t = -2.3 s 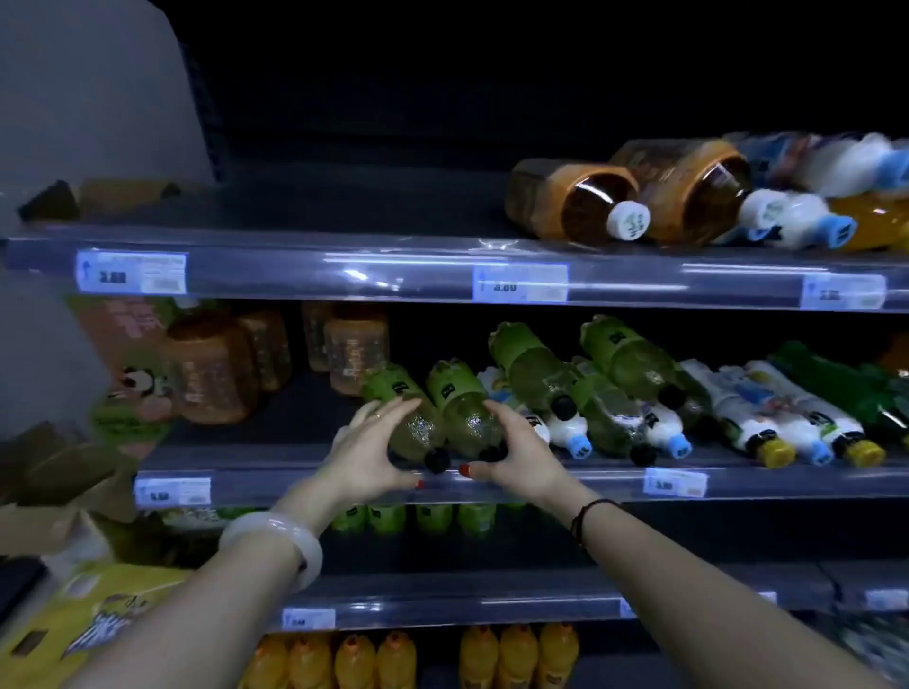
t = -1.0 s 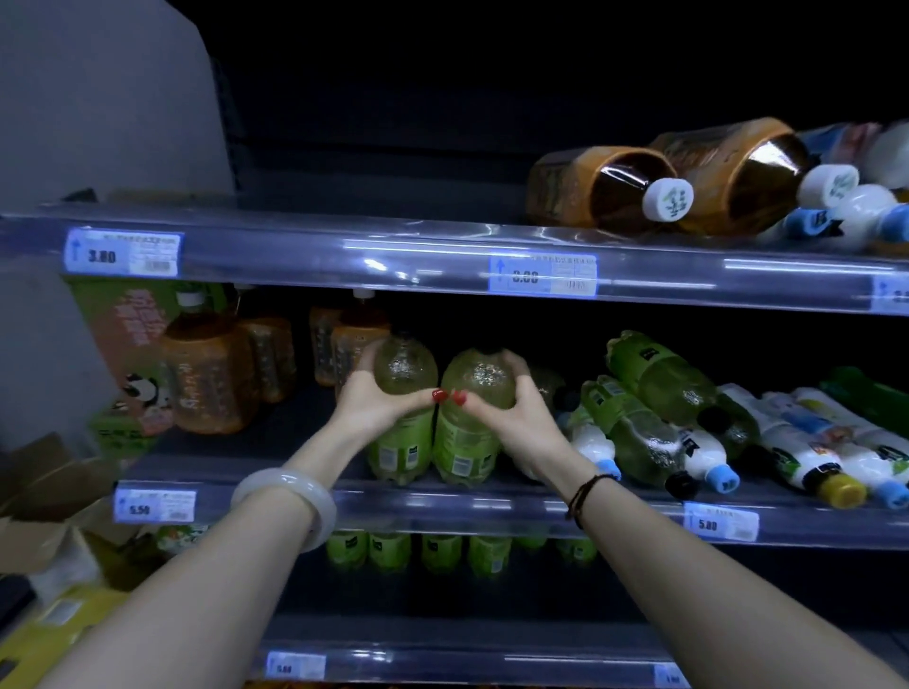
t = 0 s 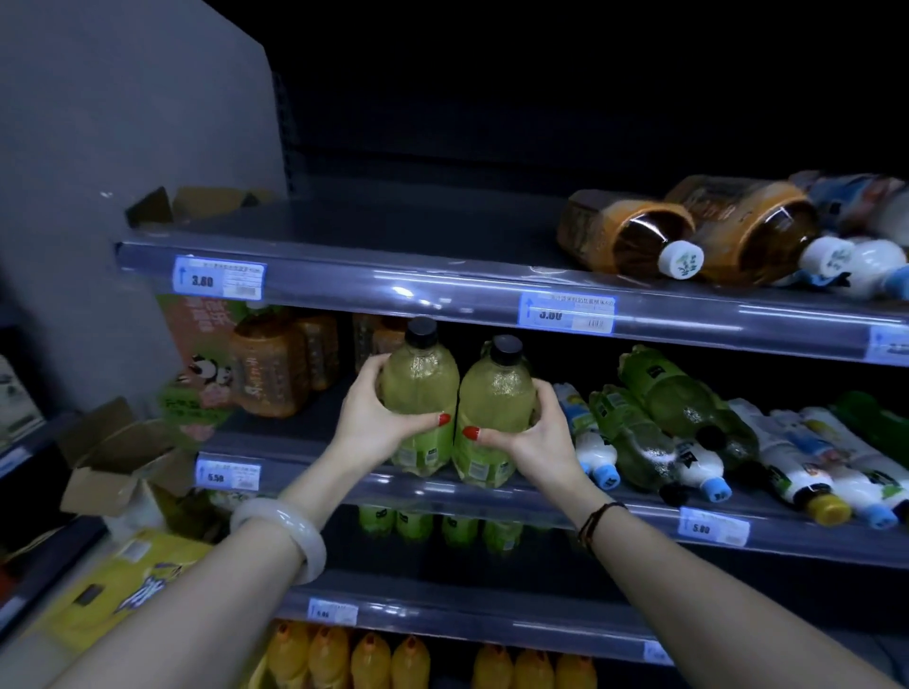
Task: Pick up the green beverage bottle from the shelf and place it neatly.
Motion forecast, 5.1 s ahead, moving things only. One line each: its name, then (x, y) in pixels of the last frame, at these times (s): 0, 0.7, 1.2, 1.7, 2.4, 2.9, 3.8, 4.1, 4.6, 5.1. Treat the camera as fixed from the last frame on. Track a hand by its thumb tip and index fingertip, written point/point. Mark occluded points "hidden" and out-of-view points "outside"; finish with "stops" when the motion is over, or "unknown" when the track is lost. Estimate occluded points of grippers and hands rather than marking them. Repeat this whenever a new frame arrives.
green juice bottle with black cap: (420, 401) (368, 559) (375, 571) (374, 556) (374, 539) stops
green juice bottle with black cap: (494, 413) (447, 564) (439, 573) (423, 555) (418, 544) (408, 536) stops
pale green juice bottle with black cap: (635, 442) (635, 442) (635, 442) (635, 442) (635, 442) (635, 442) (635, 442) (635, 442) (642, 450) (665, 433)
green juice bottle with black cap: (669, 395) (669, 395) (669, 395) (669, 395) (669, 395) (669, 395) (669, 395) (669, 395) (675, 398) (701, 391)
left hand: (446, 421)/(406, 359) (386, 593)/(361, 513) (390, 601)/(366, 541) (388, 567)/(362, 528) (385, 551)/(365, 516) (437, 606)/(430, 557) (665, 488)/(656, 405) (701, 506)/(684, 414) (674, 490)/(684, 431) (716, 460)/(705, 421)
right hand: (467, 435)/(508, 387) (414, 599)/(463, 533) (411, 602)/(451, 557) (401, 575)/(437, 536) (397, 563)/(432, 521) (448, 590)/(460, 567) (701, 465)/(730, 419) (726, 474)/(745, 408) (672, 438)/(683, 373) (709, 411)/(721, 370)

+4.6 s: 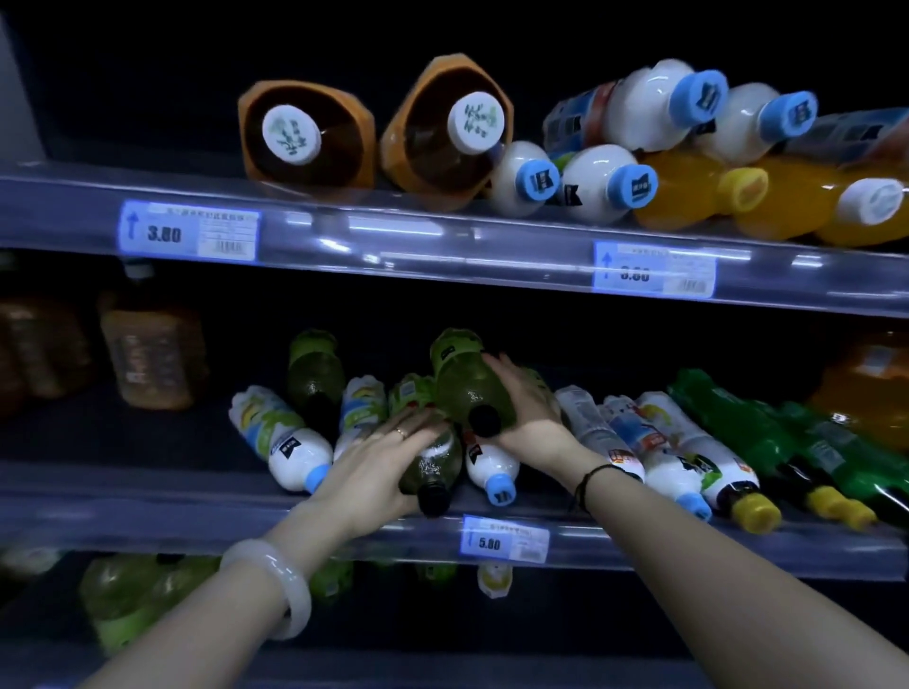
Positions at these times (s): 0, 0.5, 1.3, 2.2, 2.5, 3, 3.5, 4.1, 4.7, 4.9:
pale green juice bottle with black cap: (428, 448) (430, 420) (414, 421) (206, 657) (262, 637) (290, 583) (297, 567) (291, 566) (293, 582) (293, 582)
green juice bottle with black cap: (470, 381) (478, 364) (523, 394) (276, 665) (306, 660) (329, 616) (340, 595) stops
left hand: (445, 494)/(457, 416) (466, 445)/(452, 394) (442, 362)/(425, 314) (151, 674)/(145, 600) (230, 668)/(227, 616) (264, 601)/(257, 572) (290, 610)/(257, 562) (281, 621)/(234, 559) (251, 669)/(208, 588) (252, 583)/(202, 492)
right hand: (465, 430)/(481, 350) (481, 388)/(506, 339) (528, 369)/(530, 310) (233, 671)/(278, 583) (283, 668)/(302, 618) (298, 617)/(336, 579) (294, 628)/(348, 568) (289, 633)/(344, 578) (286, 644)/(322, 597) (284, 566)/(336, 504)

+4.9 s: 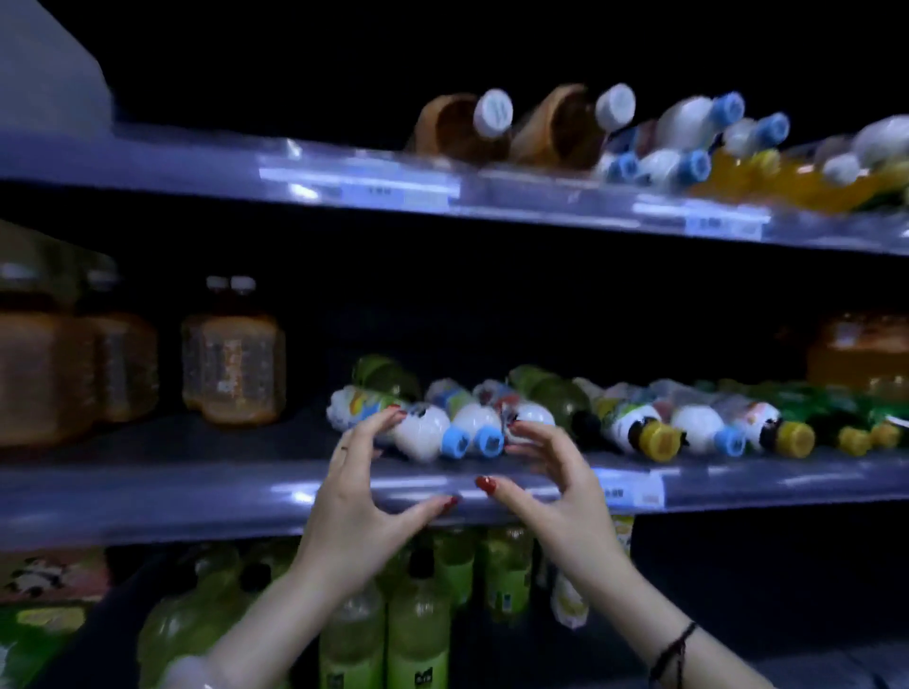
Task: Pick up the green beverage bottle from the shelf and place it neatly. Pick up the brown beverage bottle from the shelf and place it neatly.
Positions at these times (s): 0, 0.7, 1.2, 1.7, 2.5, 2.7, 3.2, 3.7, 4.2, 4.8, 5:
large brown tea bottle with white cap: (457, 128) (457, 128) (465, 133) (460, 124) (424, 114) (421, 121) (418, 127) (404, 31) outside outside (19, 335)
large brown tea bottle with white cap: (565, 126) (565, 126) (561, 120) (561, 81) (531, 94) (526, 84) (517, 106) (526, 24) outside (141, 119) (138, 247)
left hand: (455, 499)/(409, 409) (541, 41)/outside (497, 155)/(464, 69) (488, 118)/(483, 79) (457, 73)/(413, 42) (455, 66)/(406, 100) (450, 83)/(402, 108) (435, 8)/outside outside outside/(3, 220) (25, 345)/(16, 283)
right hand: (478, 483)/(506, 432) (603, 14)/outside (569, 148)/(587, 72) (556, 57)/(554, 51) (523, 67)/(537, 70) (496, 32)/(537, 71) (510, 100)/(524, 120) (509, 63)/(538, 18) outside (148, 212)/(239, 149) (136, 317)/(230, 254)

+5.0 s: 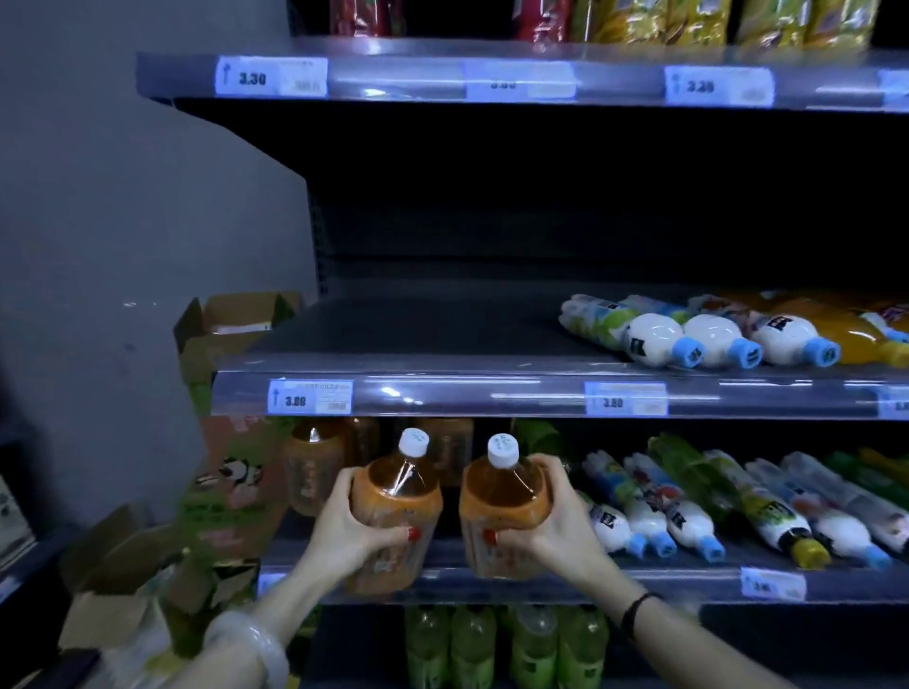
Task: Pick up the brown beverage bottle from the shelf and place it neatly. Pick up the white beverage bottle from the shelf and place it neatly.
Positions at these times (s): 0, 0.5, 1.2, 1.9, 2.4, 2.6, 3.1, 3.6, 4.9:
large brown tea bottle with white cap: (393, 517) (389, 491) (389, 494) (389, 462) (389, 462) (389, 462) (389, 462) hidden hidden
large brown tea bottle with white cap: (504, 514) (466, 493) (453, 497) (485, 502) hidden hidden hidden hidden hidden
white drink bottle with blue cap: (629, 331) (629, 331) (629, 331) (629, 331) (634, 330) (625, 338) (637, 290) (608, 298) (356, 288)
white drink bottle with blue cap: (696, 332) (696, 332) (696, 332) (696, 332) (701, 326) (694, 333) (720, 293) (696, 283) (405, 280)
left hand: (413, 538)/(381, 479) (402, 507)/(385, 480) (397, 505)/(379, 473) (631, 435)/(614, 384) (724, 366)/(707, 282) (705, 365)/(702, 303) (723, 259)/(729, 245) (676, 272)/(648, 209) (371, 273)/(357, 249)
right hand: (494, 543)/(519, 466) (460, 507)/(489, 452) (456, 505)/(487, 458) (650, 410)/(659, 386) (719, 355)/(727, 286) (718, 383)/(706, 296) (763, 268)/(748, 260) (703, 266)/(718, 230) (391, 268)/(403, 257)

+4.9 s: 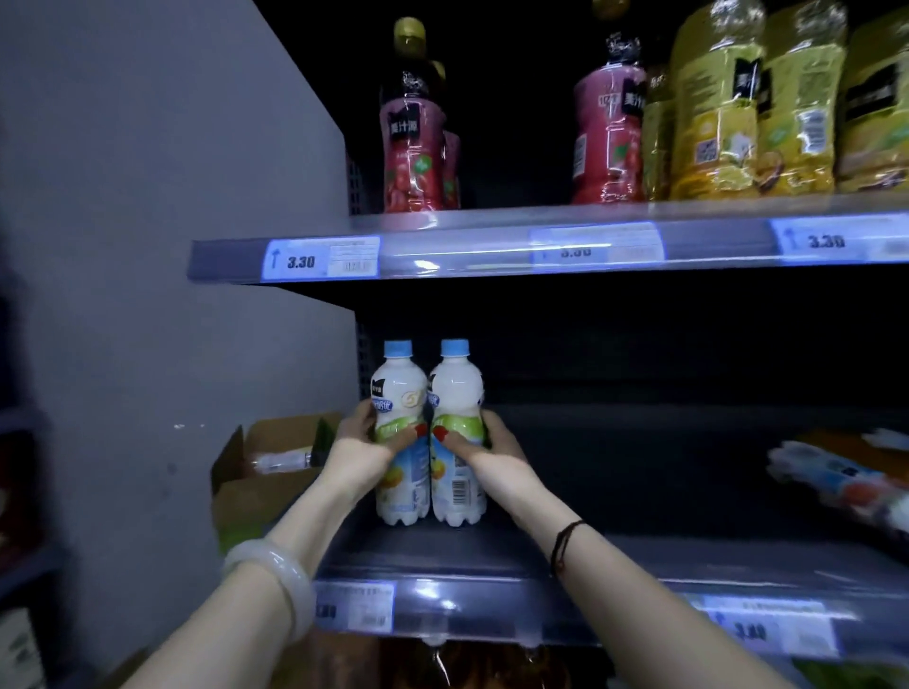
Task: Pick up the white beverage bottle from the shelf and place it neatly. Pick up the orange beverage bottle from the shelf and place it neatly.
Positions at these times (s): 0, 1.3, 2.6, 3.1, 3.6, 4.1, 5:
left hand: (418, 432)/(403, 404) outside outside outside outside outside unknown
right hand: (441, 430)/(454, 412) outside outside outside outside outside unknown

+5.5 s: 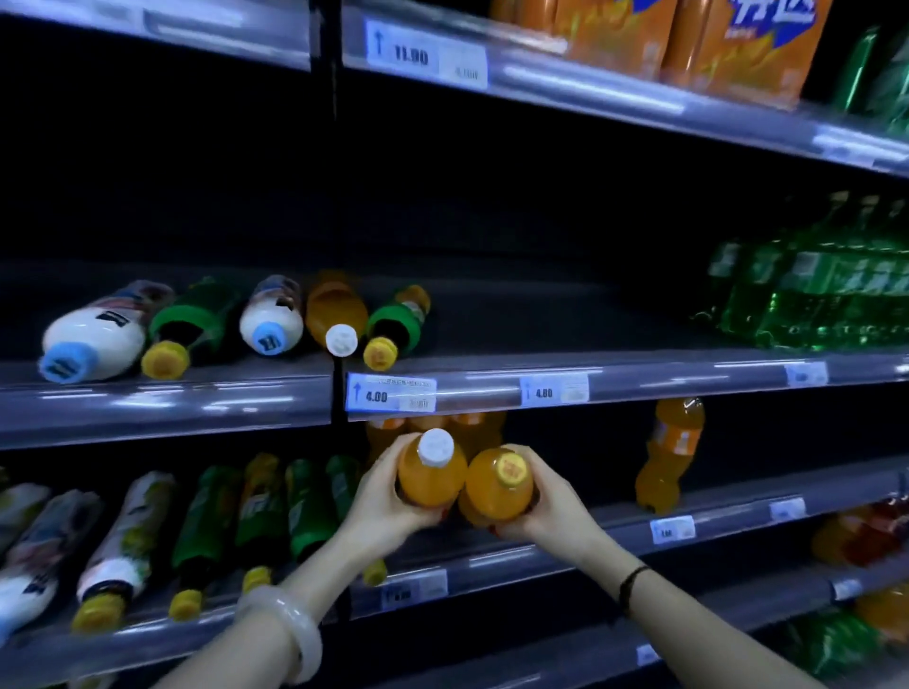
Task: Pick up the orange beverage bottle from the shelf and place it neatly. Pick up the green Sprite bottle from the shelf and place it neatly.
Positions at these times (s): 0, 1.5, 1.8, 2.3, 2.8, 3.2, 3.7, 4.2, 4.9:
orange Fanta bottle with white cap: (430, 470) (410, 474) stops
orange Fanta bottle with yellow cap: (497, 487) (459, 465) stops
green and yellow Sprite bottle: (308, 511) (308, 511) (308, 511) (308, 511) (307, 522) (319, 515) (328, 513) (476, 404) (490, 255)
green Sprite bottle with yellow cap: (348, 497) (348, 497) (348, 497) (348, 497) (352, 514) (372, 505) (398, 507) (572, 408) (571, 256)
left hand: (449, 521)/(436, 441) (427, 516)/(391, 463) (353, 594)/(317, 527) (317, 613)/(308, 505) (319, 601)/(328, 534) (345, 537)/(336, 495) (361, 462)/(361, 461) (532, 261)/(525, 280) (539, 152)/(529, 173)
right hand: (489, 538)/(492, 456) (479, 513)/(476, 482) (408, 597)/(402, 531) (353, 614)/(370, 508) (356, 583)/(365, 511) (356, 534)/(366, 494) (391, 467)/(391, 458) (606, 300)/(604, 286) (601, 147)/(608, 142)

